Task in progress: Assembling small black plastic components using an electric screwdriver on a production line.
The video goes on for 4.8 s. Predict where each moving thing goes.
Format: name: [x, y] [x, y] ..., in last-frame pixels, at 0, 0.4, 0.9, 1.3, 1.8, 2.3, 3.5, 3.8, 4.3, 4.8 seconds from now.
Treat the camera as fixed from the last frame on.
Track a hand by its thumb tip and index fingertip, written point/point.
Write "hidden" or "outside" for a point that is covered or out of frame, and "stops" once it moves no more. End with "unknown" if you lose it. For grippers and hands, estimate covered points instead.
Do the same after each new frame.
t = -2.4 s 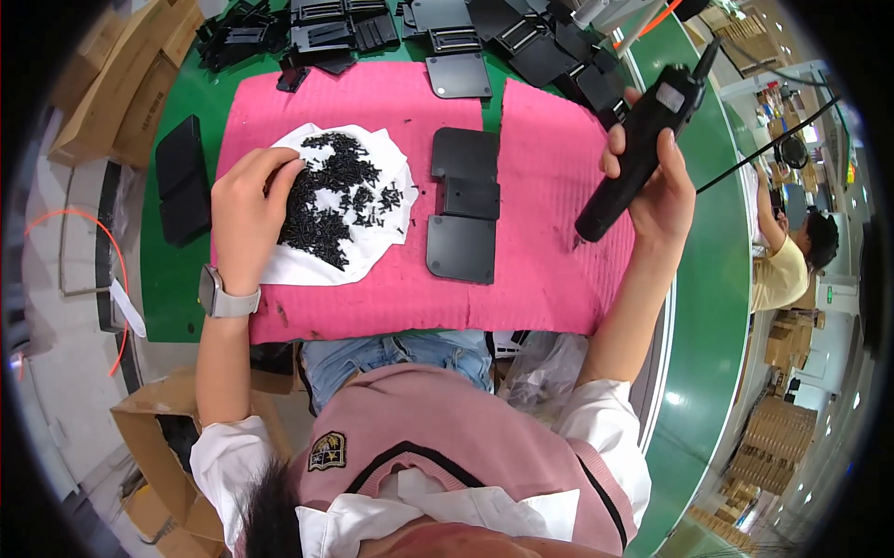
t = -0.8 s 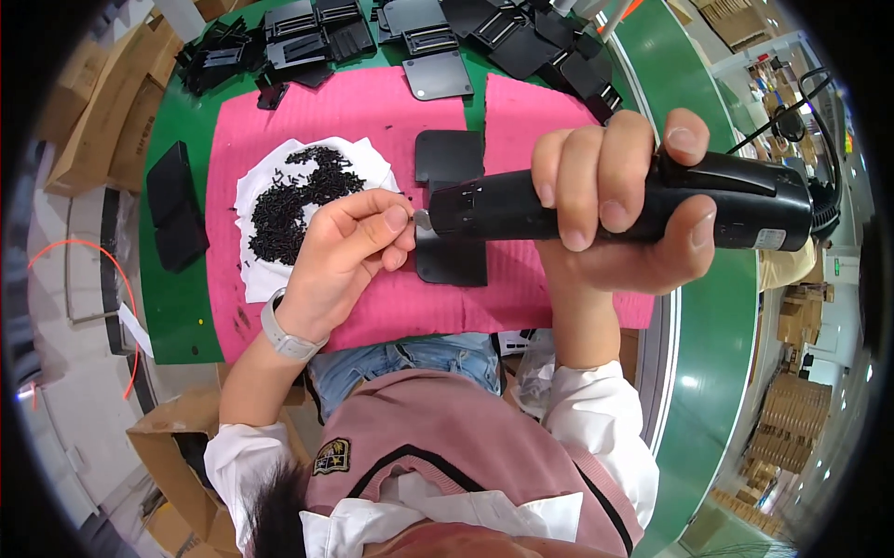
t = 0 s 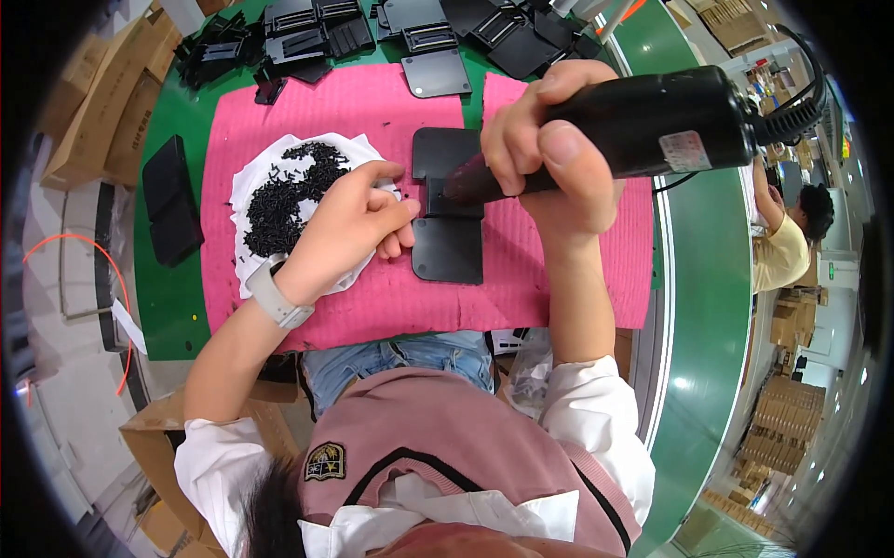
black electric screwdriver: [608, 133] [567, 111] [536, 97] [604, 122] [599, 154] [601, 174] [599, 117] [585, 120] [610, 127] [629, 172]
left hand: [413, 202]/[413, 184] [435, 196]/[425, 181] [427, 200]/[420, 178] [422, 198]/[418, 177] [427, 200]/[429, 191] [428, 203]/[428, 183] [432, 216]/[433, 174] [432, 215]/[431, 173] [462, 250]/[438, 178] [454, 222]/[431, 167]
right hand: [547, 137]/[553, 86] [464, 135]/[480, 84] [425, 144]/[442, 108] [562, 125]/[535, 70] [682, 126]/[655, 86] [687, 159]/[663, 107] [527, 127]/[533, 108] [493, 151]/[514, 109] [581, 175]/[598, 124] [505, 178]/[462, 142]

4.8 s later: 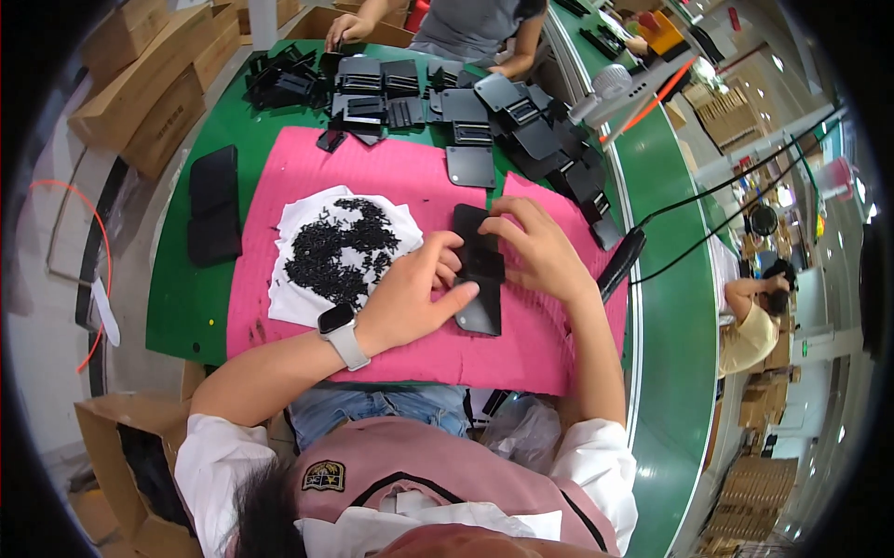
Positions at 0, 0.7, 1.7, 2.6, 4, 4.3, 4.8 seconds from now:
black plastic stand base: [478, 268] [450, 237] hidden hidden hidden hidden hidden
black plastic stand base: [469, 135] [469, 135] [464, 131] [333, 170] [364, 204] [355, 196] [363, 202]
small black plastic cover plate: [404, 113] [404, 113] [404, 113] [404, 113] [381, 213] [371, 204] [367, 195]
left hand: [471, 292]/[460, 244] [451, 261]/[443, 226] [123, 473]/[129, 470] [317, 163]/[331, 151] [356, 195]/[369, 183] [348, 191]/[354, 178] [351, 197]/[364, 180]
right hand: [512, 263]/[486, 228] [501, 267]/[472, 222] [456, 164]/[495, 129] [420, 138]/[413, 111] [374, 210]/[388, 190] [370, 228]/[376, 191] [373, 226]/[374, 194]

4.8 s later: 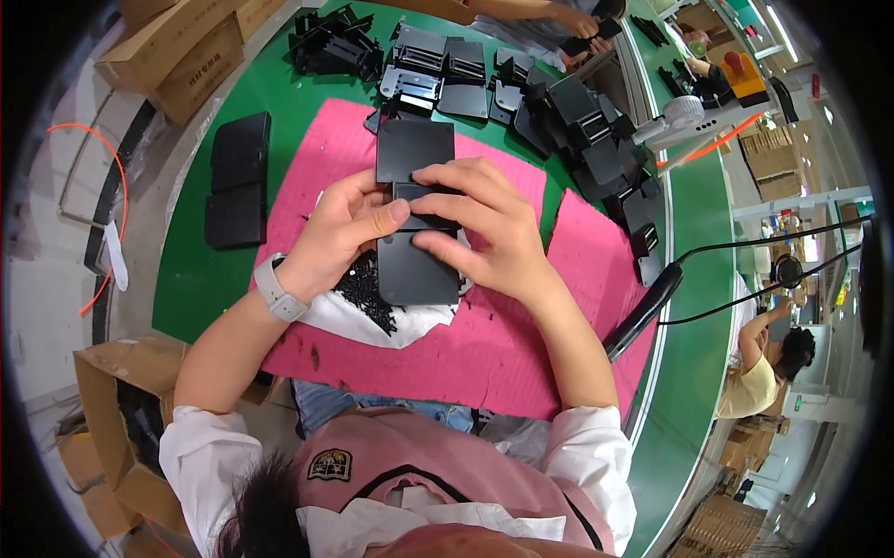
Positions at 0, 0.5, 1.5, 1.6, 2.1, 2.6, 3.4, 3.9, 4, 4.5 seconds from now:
black electric screwdriver: [644, 310] [644, 310] [636, 293] [656, 286] [721, 310] [687, 296] [677, 255] [651, 243] [647, 240] [703, 282]
black plastic stand base: [416, 212] [521, 261] [514, 275] stops
small black plastic cover plate: [423, 206] [529, 251] [527, 275] stops
left hand: [403, 204]/[418, 180] [399, 246]/[401, 215] [426, 234]/[426, 235] [445, 246]/[448, 244] [498, 280]/[503, 265] [488, 295]/[497, 278] [497, 253]/[490, 235] [495, 258]/[494, 247] [494, 259]/[494, 246] [487, 245]/[482, 237]
right hand: [423, 238]/[431, 205] [524, 275]/[537, 252] [639, 271]/[638, 267] [669, 268]/[653, 237] [752, 340]/[728, 257] [754, 331]/[713, 236] [649, 249]/[626, 198] [583, 267]/[576, 221] [578, 266]/[575, 221] [703, 280]/[669, 215]

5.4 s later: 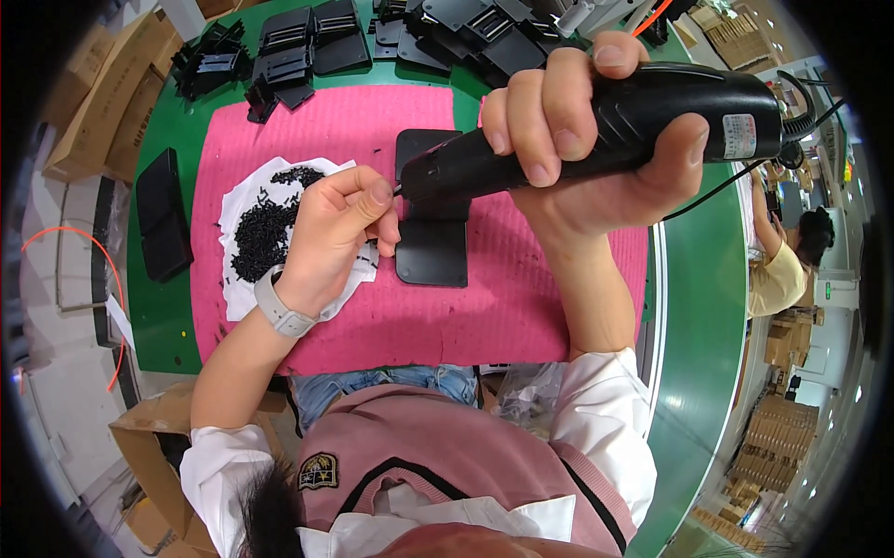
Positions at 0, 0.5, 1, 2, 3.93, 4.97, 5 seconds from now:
black electric screwdriver: [587, 137] [610, 137] [603, 128] [579, 109] [602, 189] stops
black plastic stand base: [432, 209] [432, 209] [432, 209] [432, 209] [123, 449] hidden hidden
left hand: [385, 183]/[388, 203] [431, 241]/[418, 166] [421, 222]/[421, 177] [423, 217]/[425, 173] [111, 455]/[111, 438] [219, 164]/[230, 132] [206, 164]/[219, 136]
right hand: [735, 152]/[611, 34] [621, 154]/[553, 94] [578, 120]/[543, 92] [493, 125]/[499, 106] [408, 173]/[414, 165] [293, 205]/[295, 126] [300, 184]/[305, 120]

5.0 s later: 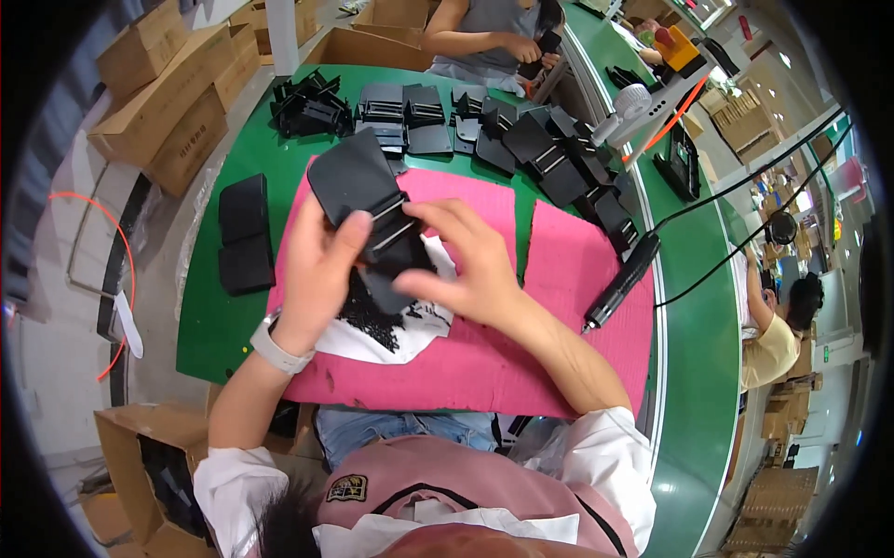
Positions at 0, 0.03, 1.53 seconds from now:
black plastic stand base: [374, 220] [367, 217] [494, 268]
small black plastic cover plate: [404, 242] [404, 242] [501, 261]
left hand: [354, 205]/[356, 180] [339, 199]/[343, 180] [377, 269]/[369, 246]
right hand: [400, 256]/[418, 194] [408, 241]/[420, 191] [509, 286]/[514, 261]

